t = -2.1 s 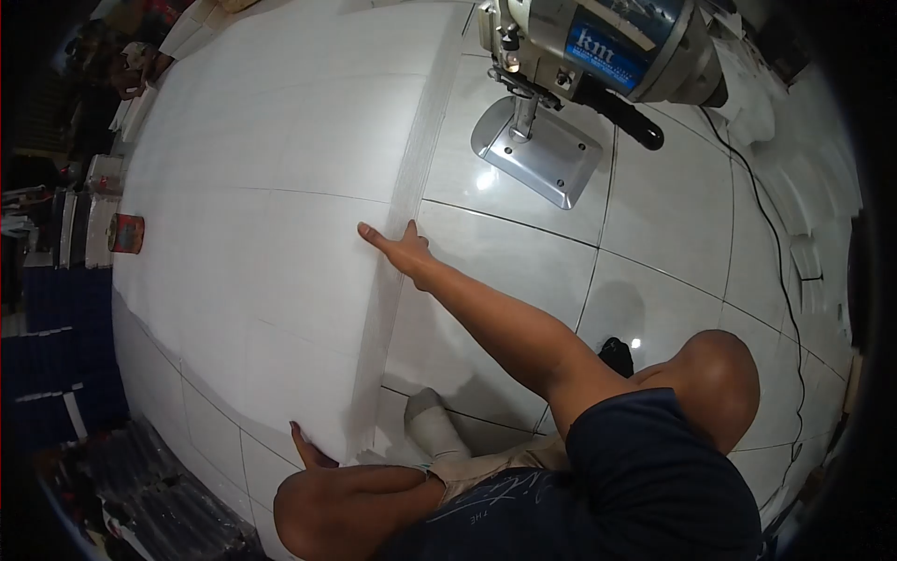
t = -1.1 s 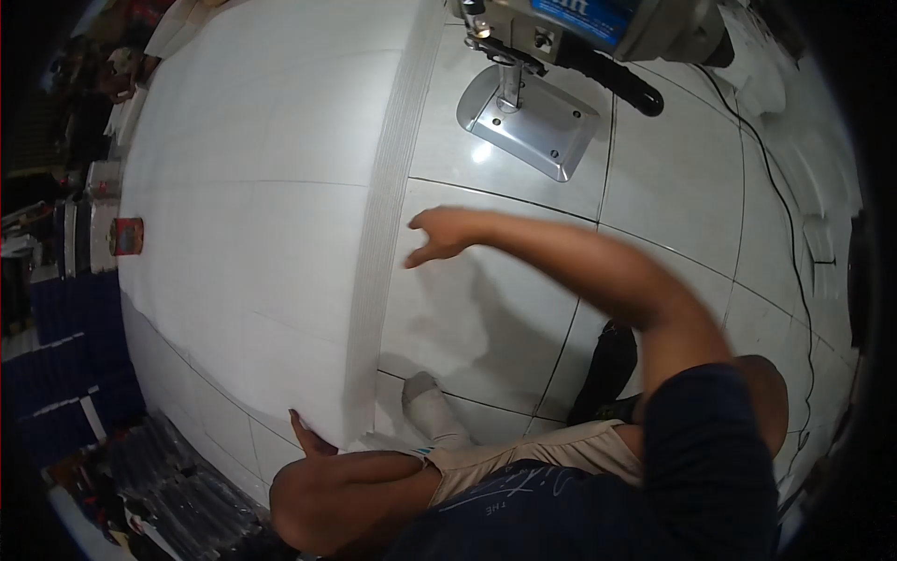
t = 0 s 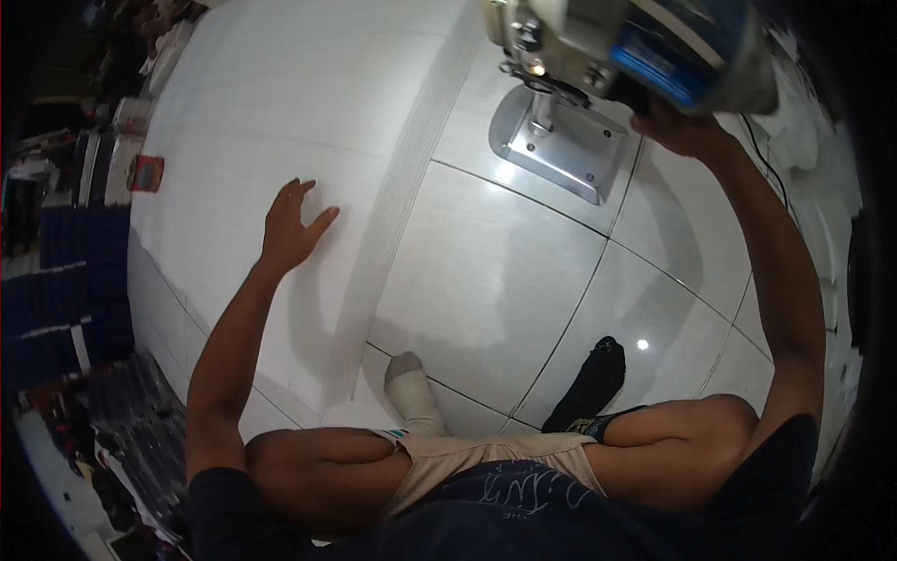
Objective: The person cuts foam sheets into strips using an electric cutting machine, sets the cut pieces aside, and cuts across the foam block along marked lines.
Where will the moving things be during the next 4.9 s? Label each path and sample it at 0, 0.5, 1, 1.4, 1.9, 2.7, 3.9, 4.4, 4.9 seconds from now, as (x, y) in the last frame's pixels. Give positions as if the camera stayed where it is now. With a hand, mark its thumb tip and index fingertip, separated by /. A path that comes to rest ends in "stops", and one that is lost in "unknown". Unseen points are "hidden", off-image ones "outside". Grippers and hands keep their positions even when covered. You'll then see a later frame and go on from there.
electric cutting machine with blue label: (617, 63) (542, 119) (486, 111) (487, 140) (471, 153) (441, 131) (436, 127) (453, 120) (483, 119)
left hand: (332, 214)/(308, 183) (331, 189)/(305, 155) (334, 192)/(309, 159) (336, 185)/(312, 154) (373, 189)/(342, 146) (378, 192)/(347, 150) (388, 201)/(353, 155) (306, 180)/(270, 156) (310, 192)/(271, 165)
right hand: (630, 124)/(633, 84) (581, 186)/(585, 134) (521, 206)/(528, 161) (513, 198)/(520, 162) (481, 215)/(491, 191) (463, 208)/(480, 181) (455, 214)/(474, 175) (468, 203)/(485, 171) (511, 205)/(513, 166)

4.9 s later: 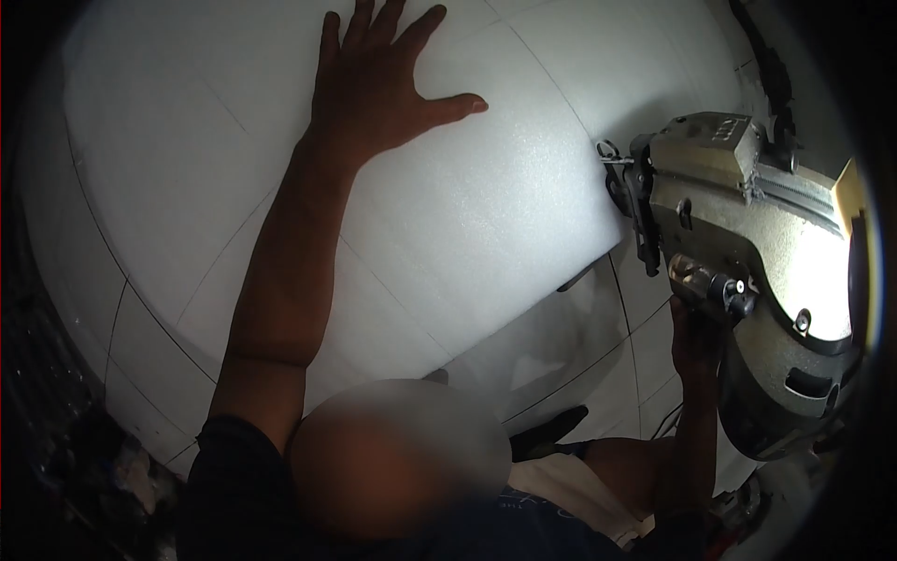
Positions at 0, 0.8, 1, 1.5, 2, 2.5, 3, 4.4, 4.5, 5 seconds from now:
electric cutting machine with blue label: (743, 280) (751, 263) (750, 254) (748, 232) (744, 220) (738, 205) (718, 270) (706, 351) (711, 350) (704, 401)
left hand: (463, 102)/(419, 11) (513, 159)/(485, 58) unknown
right hand: (666, 306)/(689, 280) (653, 296)/(678, 282) (651, 294)/(677, 280) (663, 278)/(683, 265) (659, 267)/(682, 252) (649, 255)/(676, 239) (662, 318)/(673, 302) (691, 371)/(709, 358) (695, 377)/(709, 363) (683, 418)/(694, 414)

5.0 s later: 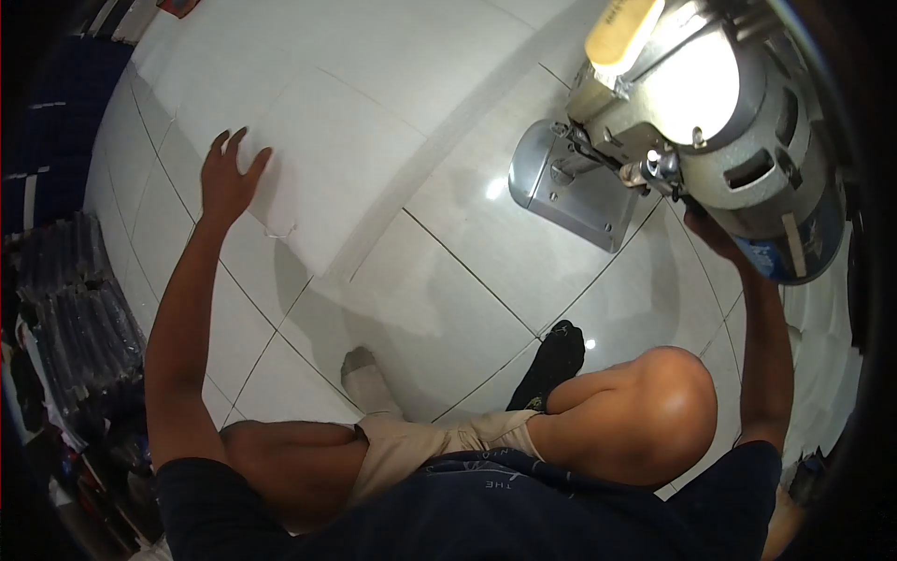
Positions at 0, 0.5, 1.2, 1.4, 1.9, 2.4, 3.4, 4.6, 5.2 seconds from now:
electric cutting machine with blue label: (698, 161) (659, 114) (512, 58) (522, 63) (494, 49) (512, 50) (521, 31) (478, 12) (475, 20)
left hand: (267, 154)/(240, 130) (328, 106)/(313, 60) (372, 116)/(362, 71) (375, 124)/(360, 77) unknown
right hand: (697, 211)/(701, 190) (627, 187)/(624, 149) (472, 164)/(490, 137) (484, 161)/(504, 149) (460, 144)/(477, 132) (461, 144)/(493, 130) (474, 129)/(502, 131) (438, 122)/(465, 115) (440, 123)/(463, 109)

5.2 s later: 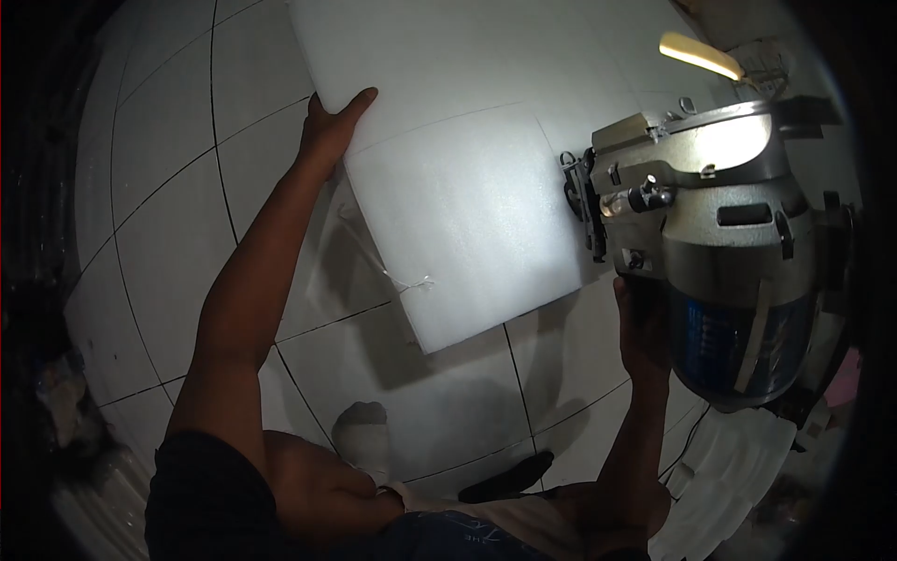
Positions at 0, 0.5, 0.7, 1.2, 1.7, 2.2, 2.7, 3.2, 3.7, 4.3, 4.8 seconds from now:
electric cutting machine with blue label: (701, 231) (699, 228) (696, 227) (696, 221) (699, 222) (696, 214) (685, 285) (674, 405) (677, 403) (664, 400) (580, 387)
left hand: (375, 94)/(330, 97) (385, 109)/(339, 106) (391, 115)/(344, 109) (403, 134)/(356, 124) (406, 160)/(353, 144) (403, 165)/(359, 154) (394, 155)/(354, 148) (354, 122)/(341, 135) (213, 303)/(186, 289) (269, 384)/(242, 373) (300, 439)/(273, 436)
right hand: (623, 286)/(633, 274) (621, 281)/(630, 271) (615, 281)/(625, 269) (617, 272)/(631, 268) (617, 279)/(637, 259) (614, 270)/(638, 259) (609, 351)/(628, 316) (621, 438)/(631, 425) (626, 437)/(636, 434) (630, 432)/(638, 424) (626, 393)/(641, 381)

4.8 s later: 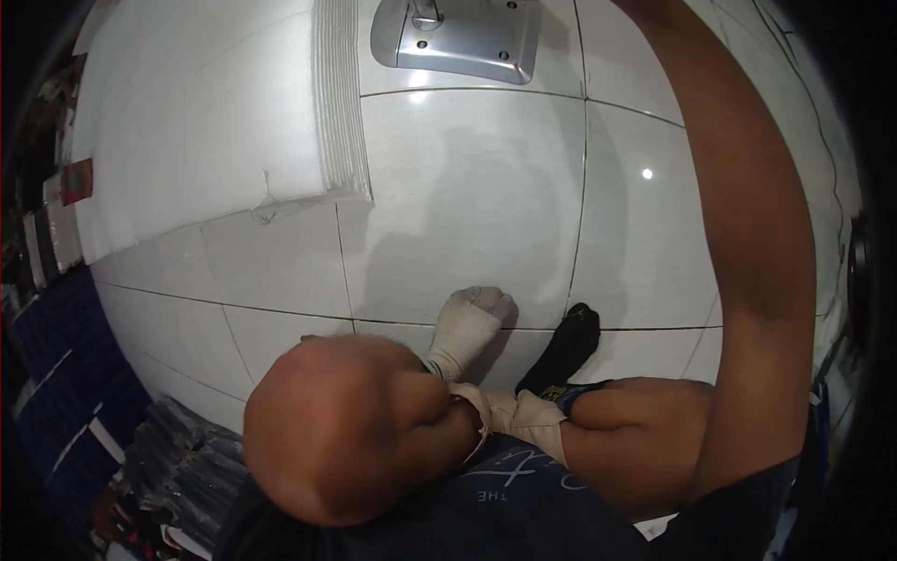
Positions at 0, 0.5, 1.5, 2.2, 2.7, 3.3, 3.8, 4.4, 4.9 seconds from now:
electric cutting machine with blue label: (469, 21) (469, 26) (466, 43) (478, 40) (525, 14) (469, 27) (501, 4) (435, 17) (385, 43)

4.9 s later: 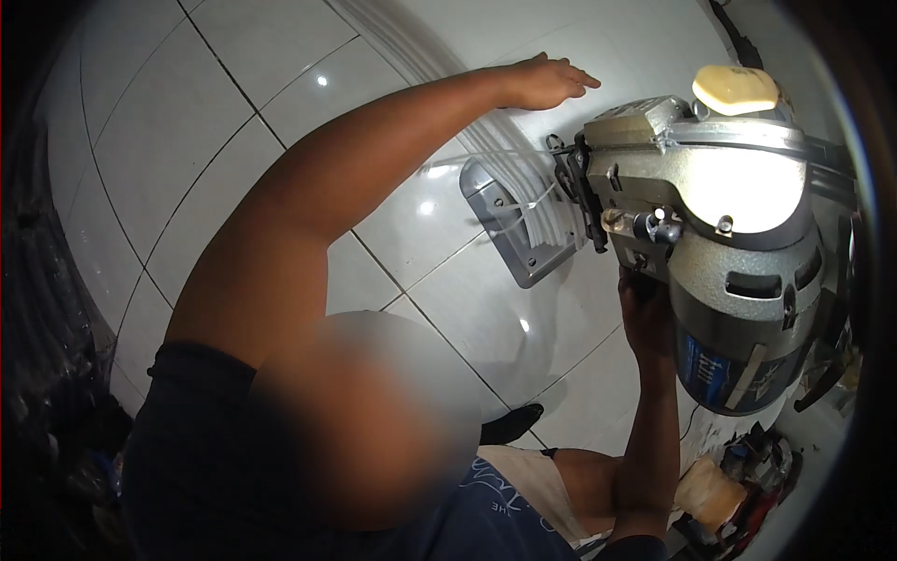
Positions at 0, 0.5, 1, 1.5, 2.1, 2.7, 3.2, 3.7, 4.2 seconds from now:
electric cutting machine with blue label: (701, 231) (703, 232) (696, 238) (688, 233) (680, 230) (678, 231) (659, 234) (656, 345) (624, 428)
bunch of thin white foam strips: (455, 119) (455, 119) (455, 119) (455, 119) (455, 119) (455, 119) (571, 216) (554, 182) (560, 194)
left hand: (578, 91)/(592, 86) (506, 29)/outside unknown
right hand: (620, 283)/(640, 254) (620, 280)/(642, 256) (615, 278)/(639, 260) (610, 274)/(634, 257) (608, 271)/(630, 258) (599, 266)/(635, 255) (599, 274)/(623, 272) (595, 385)/(618, 368) (613, 447)/(636, 437)

